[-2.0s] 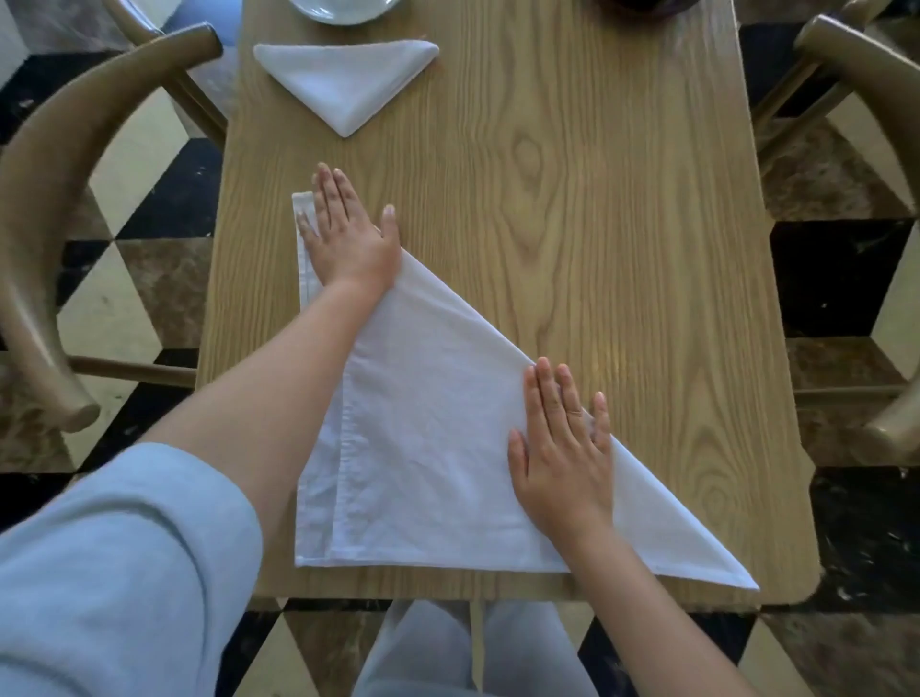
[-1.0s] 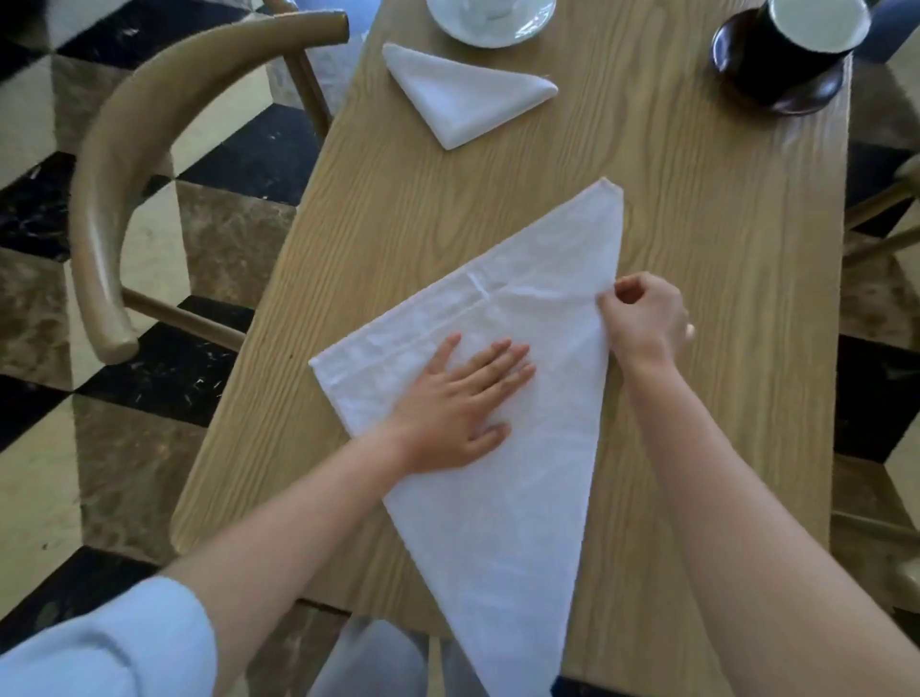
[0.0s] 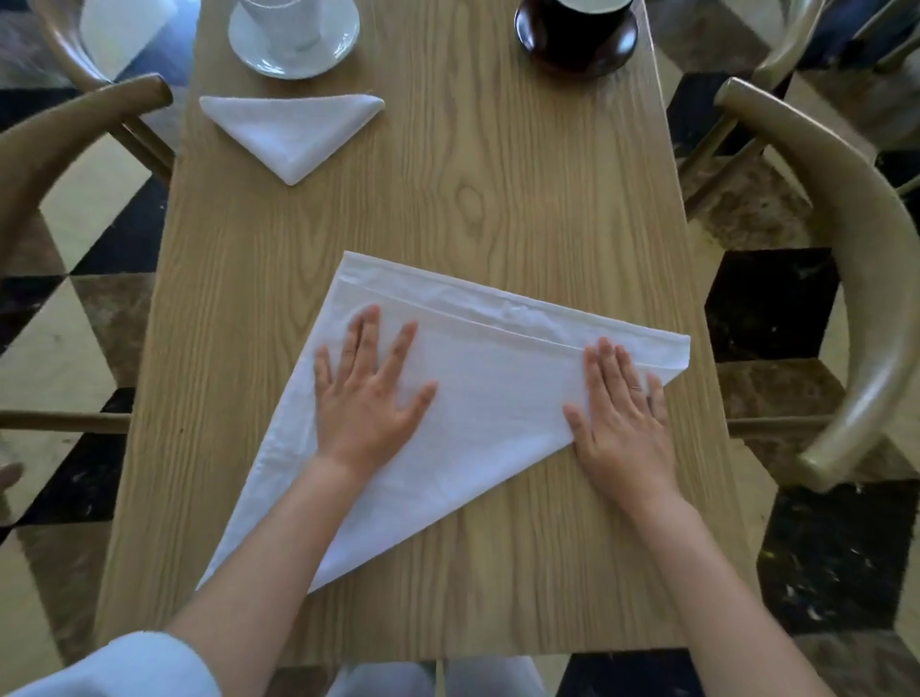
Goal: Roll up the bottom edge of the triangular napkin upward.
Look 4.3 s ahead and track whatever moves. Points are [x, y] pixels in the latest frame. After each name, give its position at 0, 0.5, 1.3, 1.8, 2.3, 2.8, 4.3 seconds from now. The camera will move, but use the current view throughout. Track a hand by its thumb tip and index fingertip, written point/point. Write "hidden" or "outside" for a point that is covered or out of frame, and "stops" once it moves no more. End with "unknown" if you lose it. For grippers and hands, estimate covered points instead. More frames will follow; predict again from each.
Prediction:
white cloth napkin: [438, 395] [434, 395] [416, 427] [415, 430] [407, 430] [440, 424] [434, 423]
left hand: [426, 382]/[402, 322] [443, 303]/[442, 246] [448, 321]/[446, 331] [349, 337]/[353, 315] [625, 444]/[627, 376] [441, 373]/[438, 314] [417, 337]/[398, 283]
right hand: [574, 403]/[597, 345] [608, 355]/[622, 295] [653, 364]/[634, 360] [647, 388]/[638, 363] [636, 403]/[636, 372] [641, 407]/[641, 367] [665, 431]/[670, 433]

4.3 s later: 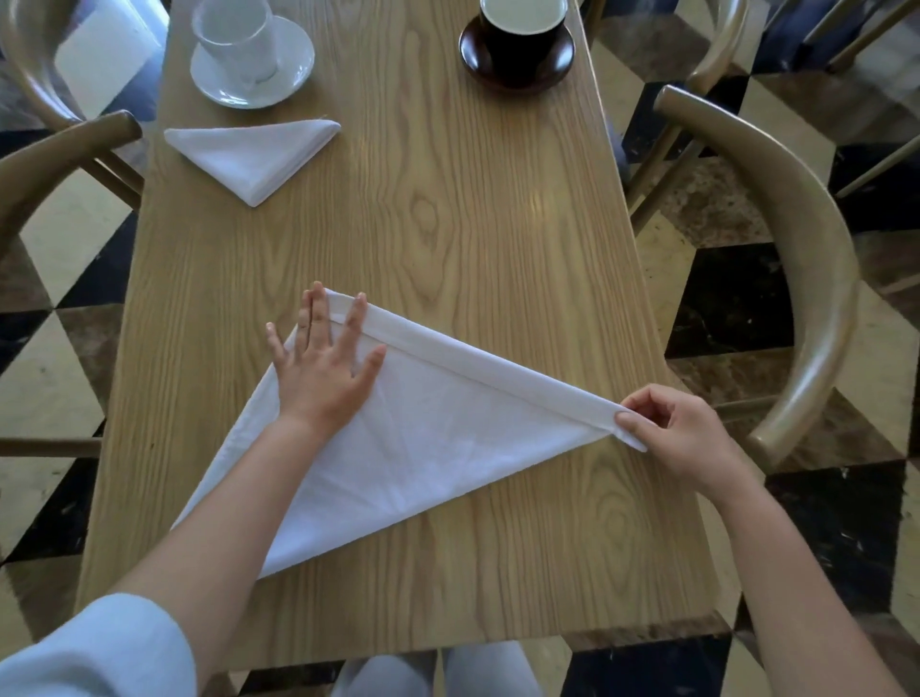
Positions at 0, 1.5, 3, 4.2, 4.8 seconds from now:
white cloth napkin: [395, 424] [348, 447] [354, 439] [357, 443] [330, 446]
left hand: [377, 343]/[357, 293] [345, 341]/[331, 291] [389, 338]/[368, 288] [384, 335]/[379, 287] [252, 489]/[225, 442]
right hand: [615, 418]/[619, 419] [364, 304]/[367, 311] [481, 358]/[488, 355] [404, 484]/[427, 431] [372, 358]/[370, 309]

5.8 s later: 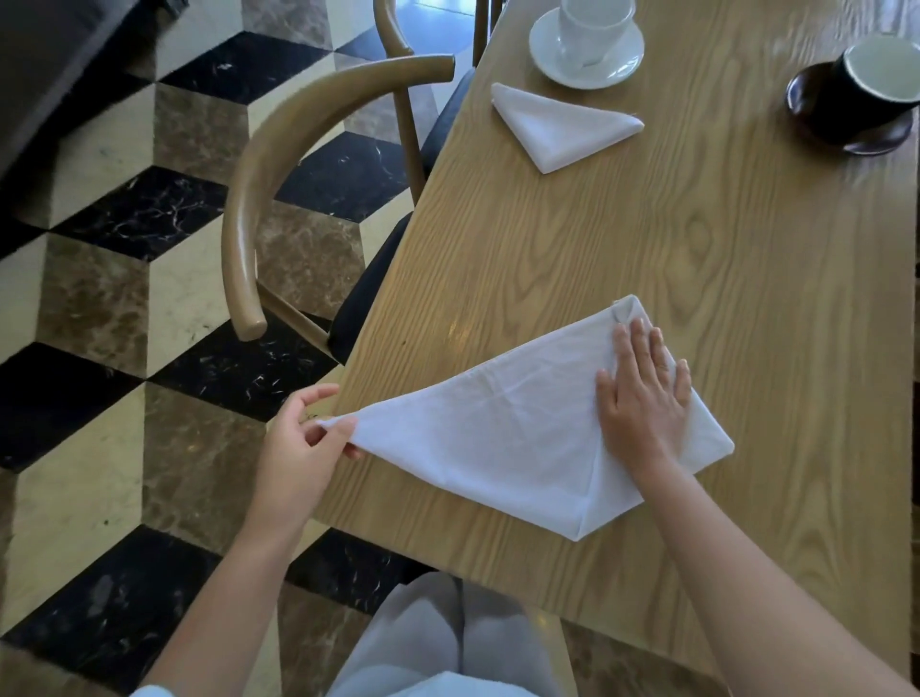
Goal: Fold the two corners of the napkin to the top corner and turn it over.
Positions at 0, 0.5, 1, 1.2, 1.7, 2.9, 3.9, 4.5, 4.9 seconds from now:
white cloth napkin: [553, 424] [616, 420] [613, 419] [601, 414] [601, 418] [601, 416] [582, 426] [572, 476] [571, 479]
left hand: [352, 415]/[341, 386] [551, 365]/[558, 347] [551, 370]/[571, 369] [533, 348]/[538, 360] [512, 351]/[514, 358] [573, 457]/[611, 415] [545, 352]/[536, 303] [525, 405]/[526, 375] [531, 393]/[529, 380]
right hand: [609, 370]/[627, 325] [538, 398]/[554, 377] [611, 350]/[621, 349] [629, 317]/[630, 324] [634, 302]/[632, 305] [613, 329]/[616, 281] [615, 338]/[622, 291] [648, 412]/[662, 374] [648, 457]/[667, 450]

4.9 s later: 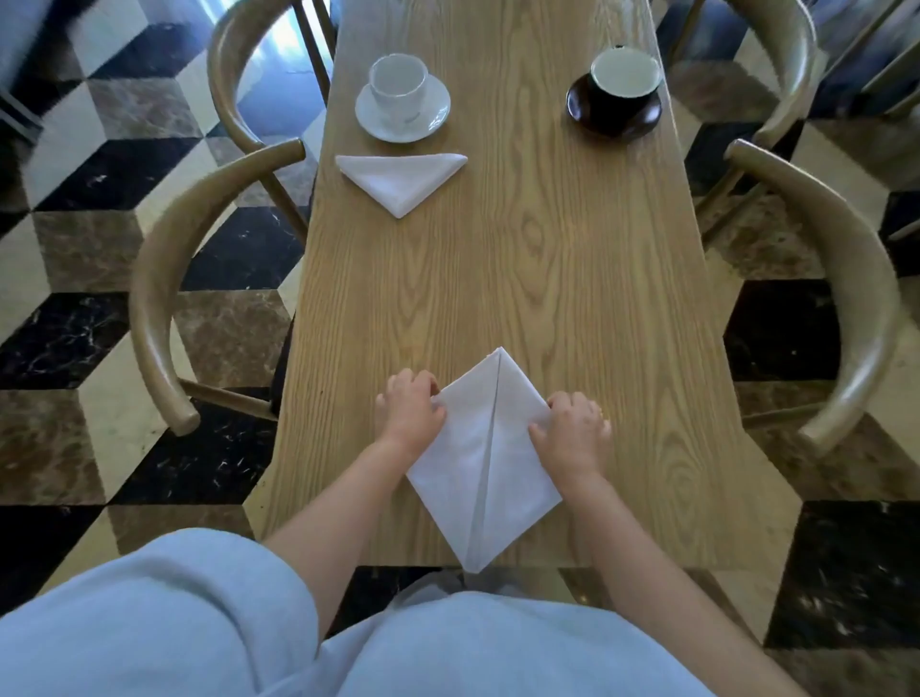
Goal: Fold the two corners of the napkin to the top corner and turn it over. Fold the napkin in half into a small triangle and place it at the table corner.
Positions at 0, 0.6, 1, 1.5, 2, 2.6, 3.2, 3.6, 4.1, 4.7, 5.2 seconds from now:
white cloth napkin: [486, 457] [491, 430] [508, 295] [496, 390] [504, 390] [485, 392] [497, 389] [503, 390] [501, 388] [497, 389] [492, 371]
left hand: [436, 400]/[433, 390] [438, 379]/[442, 383] [428, 304]/[429, 299] [419, 421]/[430, 402] [475, 399]/[456, 355] [506, 467]/[536, 440] [485, 503]/[524, 461] [482, 472]/[482, 433] [446, 421]/[456, 424] [452, 417]/[450, 427] [452, 378]/[441, 388]
right hand: [538, 420]/[551, 409] [547, 388]/[540, 389] [591, 312]/[589, 303] [567, 424]/[562, 396] [546, 384]/[574, 347] [487, 339]/[471, 310] [513, 387]/[499, 358] [540, 466]/[531, 447] [546, 424]/[541, 432] [542, 398]/[544, 413] [532, 343]/[542, 359]

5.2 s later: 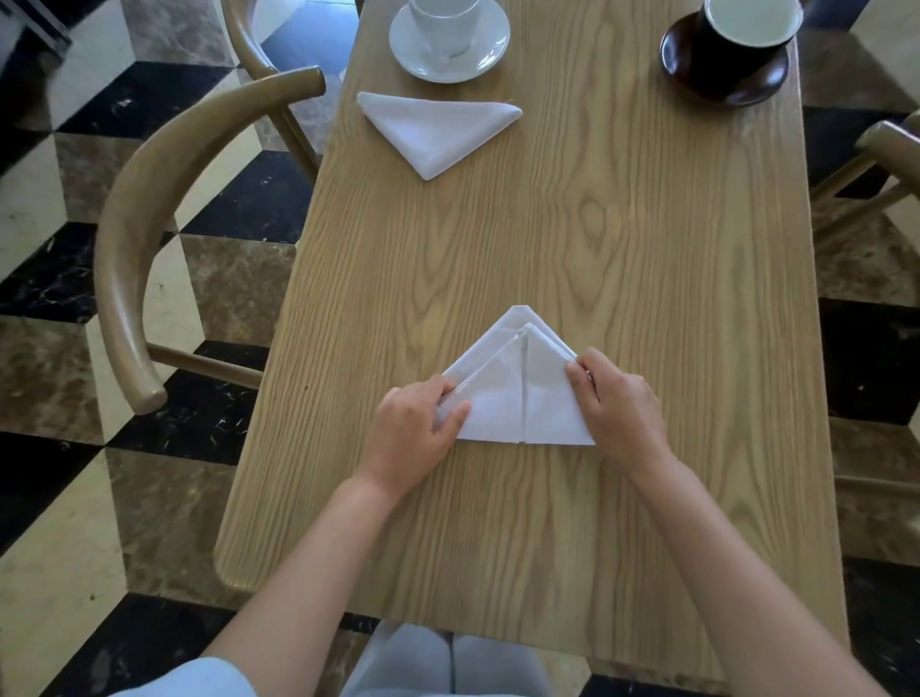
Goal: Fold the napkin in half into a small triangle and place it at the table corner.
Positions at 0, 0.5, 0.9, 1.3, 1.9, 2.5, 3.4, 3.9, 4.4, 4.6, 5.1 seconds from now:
white cloth napkin: [517, 391] [523, 387] [522, 392] [521, 395] [533, 396] [530, 392] [506, 398] [531, 395] [544, 386] [543, 383] [542, 375]
left hand: [466, 397]/[451, 403] [449, 376]/[444, 392] [462, 375]/[449, 390] [571, 372]/[597, 333] [557, 365]/[567, 322] [529, 317]/[527, 272] [425, 404]/[423, 389] [549, 398]/[552, 337] [557, 385]/[548, 325] [560, 378]/[547, 322] [489, 296]/[510, 283]
right hand: [573, 362]/[584, 384] [592, 372]/[597, 389] [602, 393]/[607, 422] [597, 381]/[603, 406] [638, 419]/[662, 420] [568, 379]/[597, 334] [516, 348]/[525, 303] [605, 414]/[621, 379] [633, 395]/[645, 390] [626, 380]/[634, 376] [625, 368]/[634, 356]

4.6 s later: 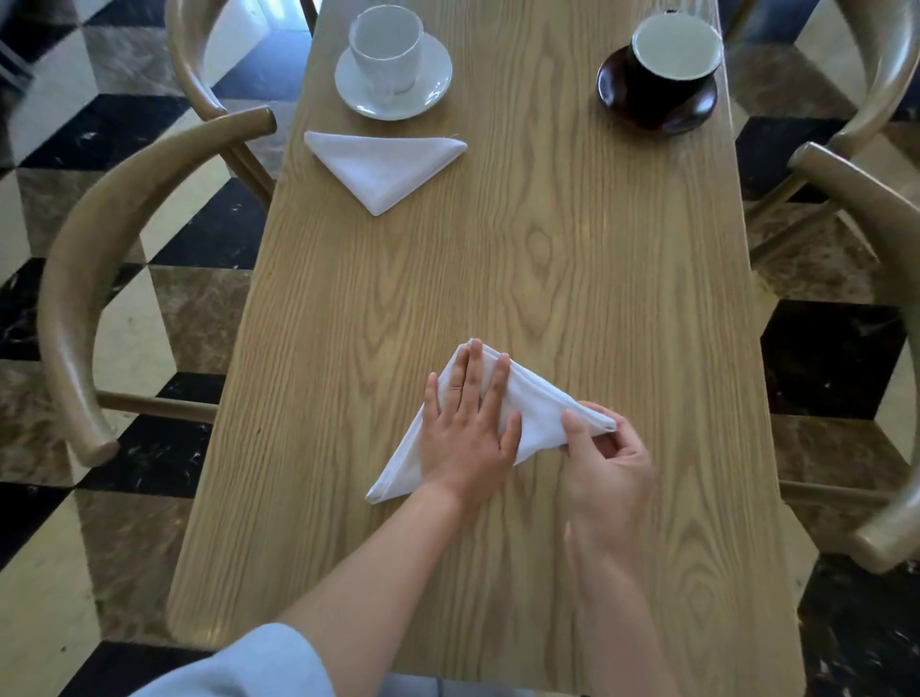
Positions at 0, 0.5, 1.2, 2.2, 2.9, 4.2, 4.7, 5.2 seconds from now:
white cloth napkin: [492, 417] [485, 413] [463, 418] [441, 440] [481, 462] [560, 489] [619, 444] [645, 268]
left hand: [511, 409]/[497, 353] [431, 335]/[454, 320] [484, 357]/[475, 361] [460, 366]/[453, 346] [457, 472]/[468, 429] [526, 541]/[526, 464] [485, 334]/[465, 287] [492, 331]/[467, 289]
right hand: [568, 412]/[575, 409] [563, 402]/[567, 393] [464, 442]/[454, 434] [467, 446]/[455, 415] [480, 490]/[492, 439] [531, 489]/[597, 456] [583, 436]/[640, 420] [611, 264]/[677, 242]

